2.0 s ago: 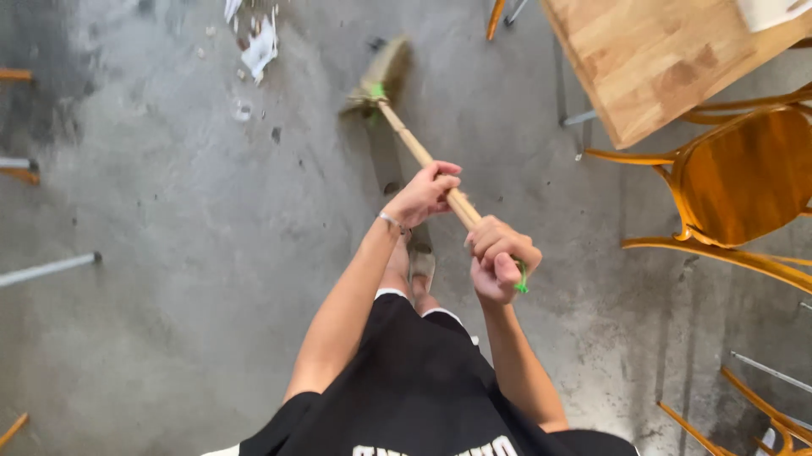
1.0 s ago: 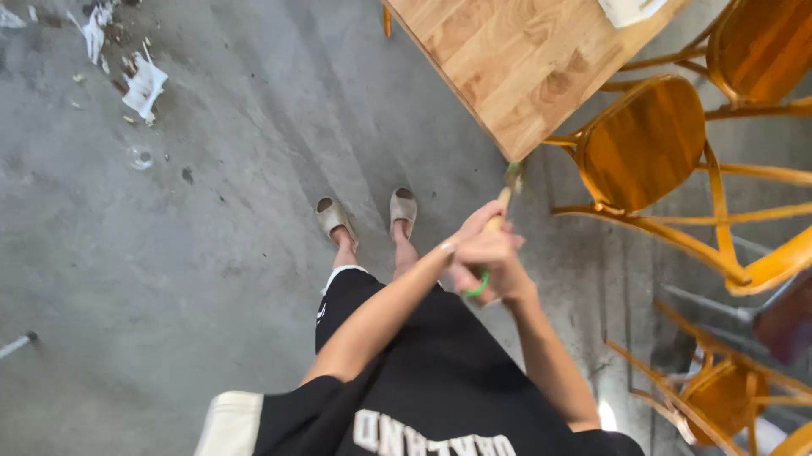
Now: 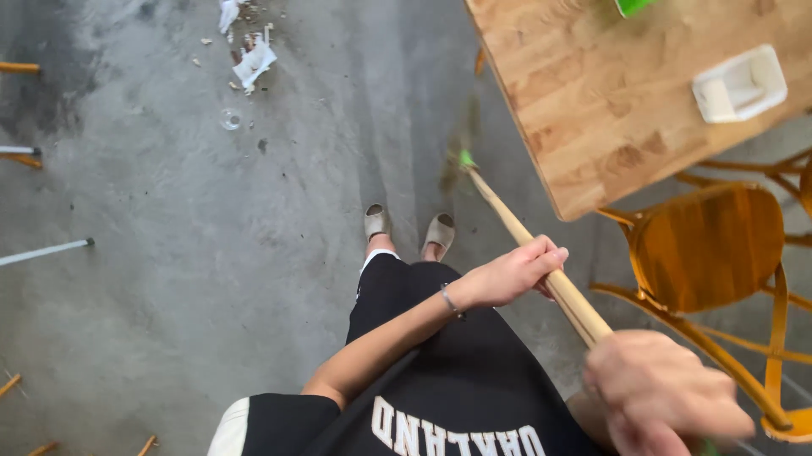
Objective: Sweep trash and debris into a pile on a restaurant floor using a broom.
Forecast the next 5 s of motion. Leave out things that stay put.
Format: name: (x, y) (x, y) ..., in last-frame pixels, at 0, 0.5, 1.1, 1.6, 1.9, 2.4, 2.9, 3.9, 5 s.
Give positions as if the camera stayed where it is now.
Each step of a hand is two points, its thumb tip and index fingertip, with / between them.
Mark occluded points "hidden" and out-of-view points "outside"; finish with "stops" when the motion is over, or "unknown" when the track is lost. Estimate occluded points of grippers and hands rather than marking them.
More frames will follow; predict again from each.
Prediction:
straw broom with bamboo handle: (505, 215) (300, 122) outside (72, 82) (94, 5) outside outside outside outside
pile of white paper scraps and debris: (247, 44) (247, 44) (247, 44) (247, 44) (247, 44) outside outside stops
left hand: (555, 250)/(551, 263) (373, 134)/(381, 149) (178, 9)/(200, 16) (167, 74)/(179, 83) (194, 20)/(202, 23) outside outside outside outside
right hand: (638, 415)/(620, 408) (287, 157)/(315, 177) outside outside outside outside outside outside outside

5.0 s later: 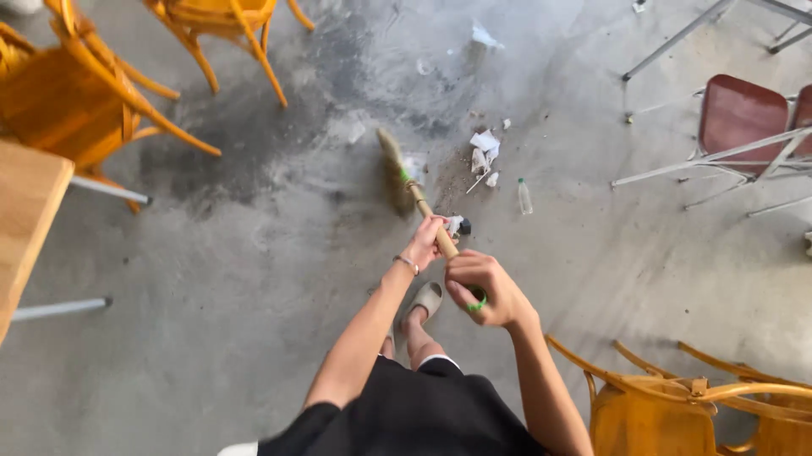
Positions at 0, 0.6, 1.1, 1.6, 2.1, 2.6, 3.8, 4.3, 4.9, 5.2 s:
straw broom with bamboo handle: (424, 209) (607, 289) (578, 254) (551, 127) (578, 183) (534, 123) (702, 181) outside outside outside
pile of white paper scraps and debris: (475, 167) (475, 167) (475, 167) (564, 57) (459, 106) stops
left hand: (444, 227)/(447, 227) (639, 330)/(617, 338) (561, 305)/(560, 307) (521, 196)/(521, 198) (558, 254)/(555, 266) (504, 187)/(504, 196) (634, 211)/(630, 218) (740, 249)/(736, 256) outside outside
right hand: (460, 293)/(467, 295) (793, 433)/(757, 438) (647, 251)/(617, 276) (620, 148)/(584, 179) (646, 148)/(605, 182) (568, 106)/(543, 131) (739, 191)/(746, 219) outside outside outside

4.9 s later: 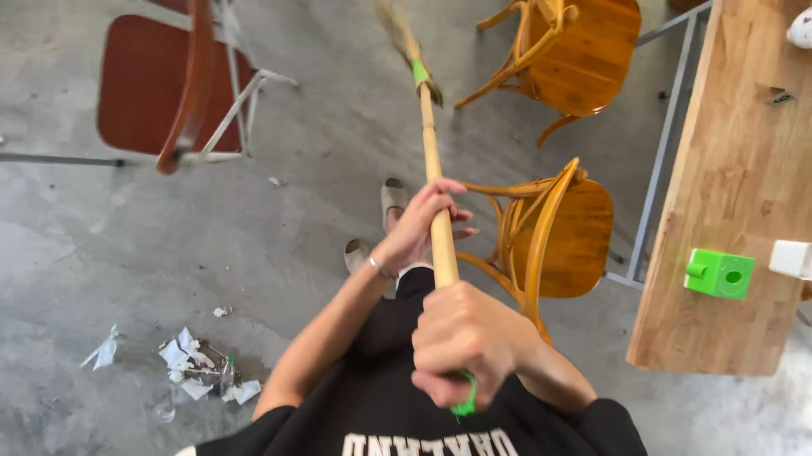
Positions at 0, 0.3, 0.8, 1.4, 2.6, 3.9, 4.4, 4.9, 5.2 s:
straw broom with bamboo handle: (431, 155) (482, 88) (590, 79) (474, 117) (289, 366) outside outside outside outside
left hand: (450, 198)/(459, 191) (505, 159)/(509, 159) (576, 144)/(581, 155) (476, 151)/(478, 159) (366, 315)/(371, 304) (97, 345)/(105, 319) (62, 353)/(73, 331) (39, 429)/(72, 404) (95, 395)/(137, 354)
right hand: (428, 377)/(464, 363) (520, 259)/(566, 242) (541, 141)/(573, 144) (438, 180)/(461, 181) outside outside outside outside outside

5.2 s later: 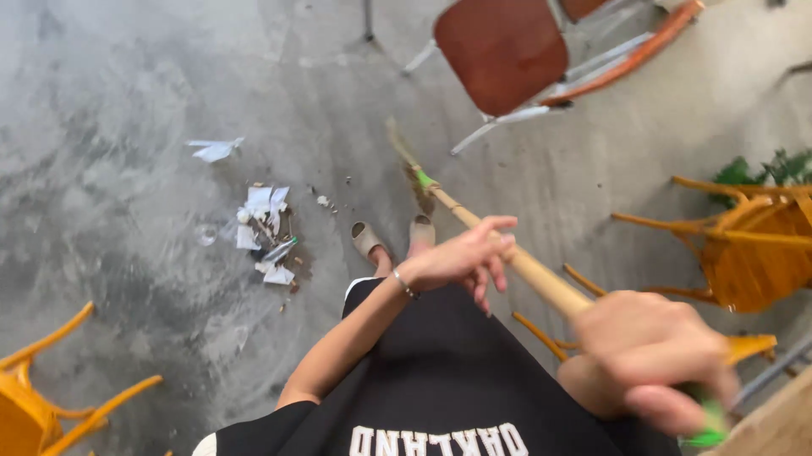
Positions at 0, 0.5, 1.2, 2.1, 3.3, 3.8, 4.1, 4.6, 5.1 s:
straw broom with bamboo handle: (480, 228) (701, 278) outside outside (632, 112) (584, 137) (623, 76) outside outside
red-brown chair with white metal frame: (507, 57) (507, 57) (524, 84) (604, 218) (630, 207) stops
left hand: (500, 232)/(510, 225) (586, 122)/(573, 85) (573, 150)/(579, 139) (661, 345)/(674, 325) (597, 153)/(583, 152) (567, 164)/(564, 165) (596, 126)/(578, 127) (574, 50)/(556, 38) (552, 22)/(546, 19)
right hand: (641, 396)/(659, 389) outside outside outside (765, 166)/(758, 173) outside outside (548, 41)/(564, 41) outside

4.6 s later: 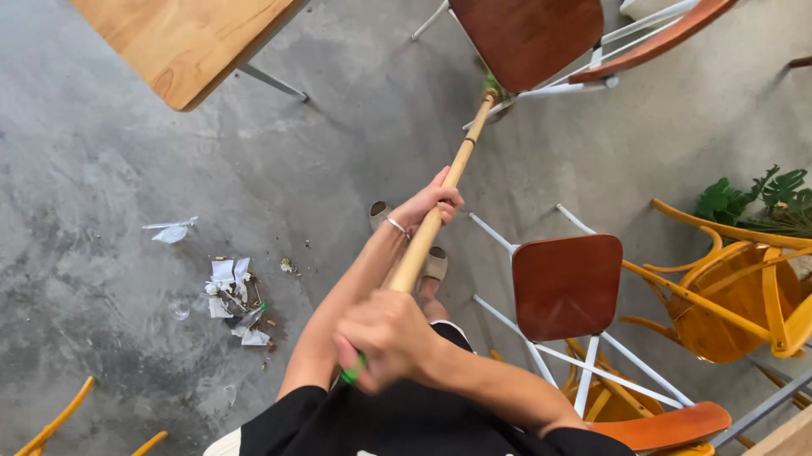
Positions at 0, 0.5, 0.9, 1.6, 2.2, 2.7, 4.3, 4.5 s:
straw broom with bamboo handle: (459, 162) (434, 114) (393, 161) (292, 326) (332, 362) (298, 392) (416, 105) (423, 102)
red-brown chair with white metal frame: (533, 41) (533, 41) (533, 41) (533, 41) (533, 41) (533, 41) (542, 1) outside
left hand: (459, 198)/(450, 167) (449, 141)/(446, 130) (402, 173)/(409, 192) (306, 270)/(326, 260) (351, 278)/(353, 257) (311, 325)/(324, 316) (423, 53)/(427, 58) (433, 57)/(436, 63)
right hand: (344, 344)/(360, 345) (356, 220)/(369, 223) (344, 291)/(379, 303) (270, 428)/(323, 409) outside outside (560, 46)/(573, 39) (552, 81)/(562, 82)

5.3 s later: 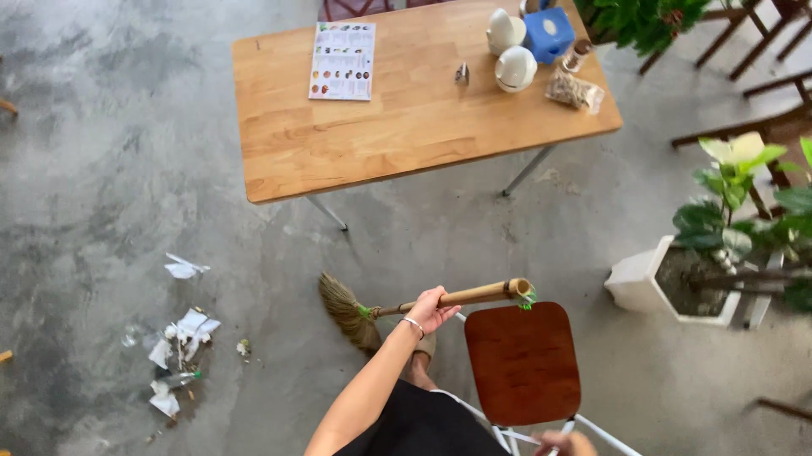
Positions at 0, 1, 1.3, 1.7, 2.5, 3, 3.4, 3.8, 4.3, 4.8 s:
straw broom with bamboo handle: (412, 307) (485, 311) (524, 222) (487, 225) (443, 267) (500, 183) (448, 204) (336, 289) (192, 401) (131, 329)
left hand: (443, 290)/(444, 295) (534, 339)/(524, 322) (523, 255)/(520, 243) (479, 247)/(475, 236) (471, 292)/(467, 285) (466, 210)/(482, 223) (417, 267)/(431, 266) (338, 300)/(359, 297) (241, 385)/(252, 384) (190, 345)/(193, 341)

